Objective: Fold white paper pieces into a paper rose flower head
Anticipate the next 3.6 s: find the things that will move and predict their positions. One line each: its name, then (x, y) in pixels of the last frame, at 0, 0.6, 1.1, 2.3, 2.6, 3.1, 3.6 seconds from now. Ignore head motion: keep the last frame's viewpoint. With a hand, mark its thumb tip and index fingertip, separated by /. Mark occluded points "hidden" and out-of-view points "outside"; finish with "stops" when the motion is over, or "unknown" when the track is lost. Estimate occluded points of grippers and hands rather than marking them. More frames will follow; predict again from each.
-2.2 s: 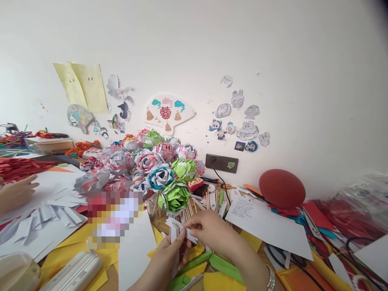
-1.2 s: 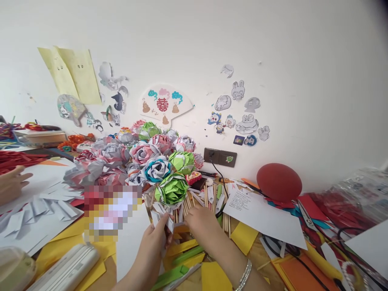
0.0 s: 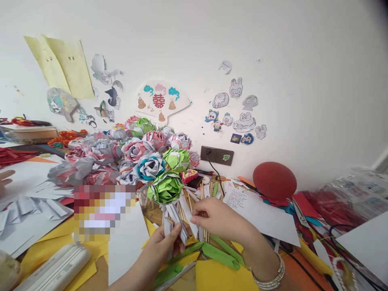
bundle of folded white paper pieces: (172, 225) (178, 232) (178, 238) (160, 221) (158, 217) (166, 222) (172, 228)
folded yellow paper piece: hidden hidden hidden (177, 228) (178, 225) (175, 216) (179, 226)
left hand: (185, 221)/(182, 243) (189, 231)/(189, 254) (184, 229)/(191, 244) (169, 208)/(172, 224) (167, 207)/(171, 219) (179, 216)/(174, 235) (187, 224)/(184, 242)
right hand: (193, 220)/(203, 228) (184, 225)/(184, 221) (181, 276)/(174, 203) (185, 250)/(185, 239) (190, 223)/(192, 228) (183, 213)/(181, 218) (185, 216)/(186, 223)

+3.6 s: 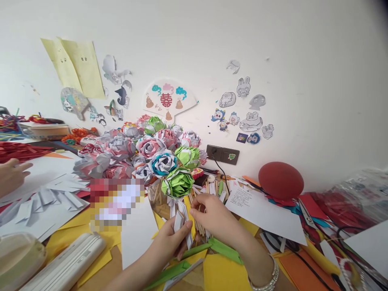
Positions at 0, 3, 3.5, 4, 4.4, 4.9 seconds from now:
bundle of folded white paper pieces: (181, 221) hidden hidden hidden (156, 216) (146, 203)
green paper rose on a stick: (178, 184) (178, 184) (178, 184) (178, 184) (187, 268) (195, 177)

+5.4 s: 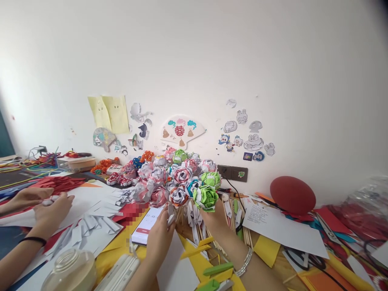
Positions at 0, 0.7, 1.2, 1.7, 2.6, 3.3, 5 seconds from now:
right hand: (197, 201)/(193, 193) (191, 205)/(187, 196) (191, 196)/(188, 189) (189, 202)/(186, 195) (193, 206)/(188, 196) (195, 199)/(195, 187) unknown

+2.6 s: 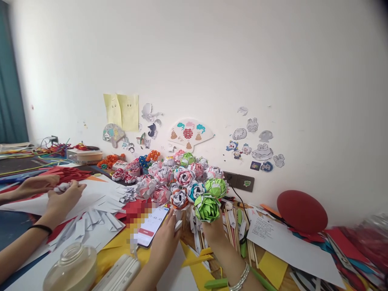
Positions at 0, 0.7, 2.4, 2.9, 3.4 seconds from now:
green paper rose on a stick: (207, 209) (209, 200) hidden (209, 203) (208, 211)
left hand: (175, 229)/(179, 217) (175, 228)/(178, 216) (175, 228)/(178, 217) (177, 227)/(175, 209) (176, 225)/(176, 211)
right hand: (199, 211)/(195, 201) (203, 204)/(203, 192) unknown

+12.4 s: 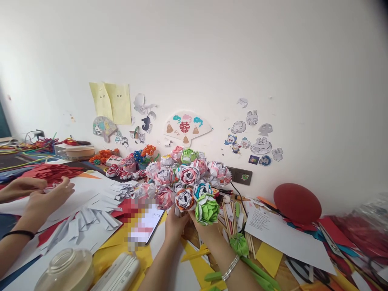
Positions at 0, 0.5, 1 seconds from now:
green paper rose on a stick: (207, 209) (201, 208) (195, 207)
bouquet of multicolored paper roses: (188, 179) (185, 177) (181, 175)

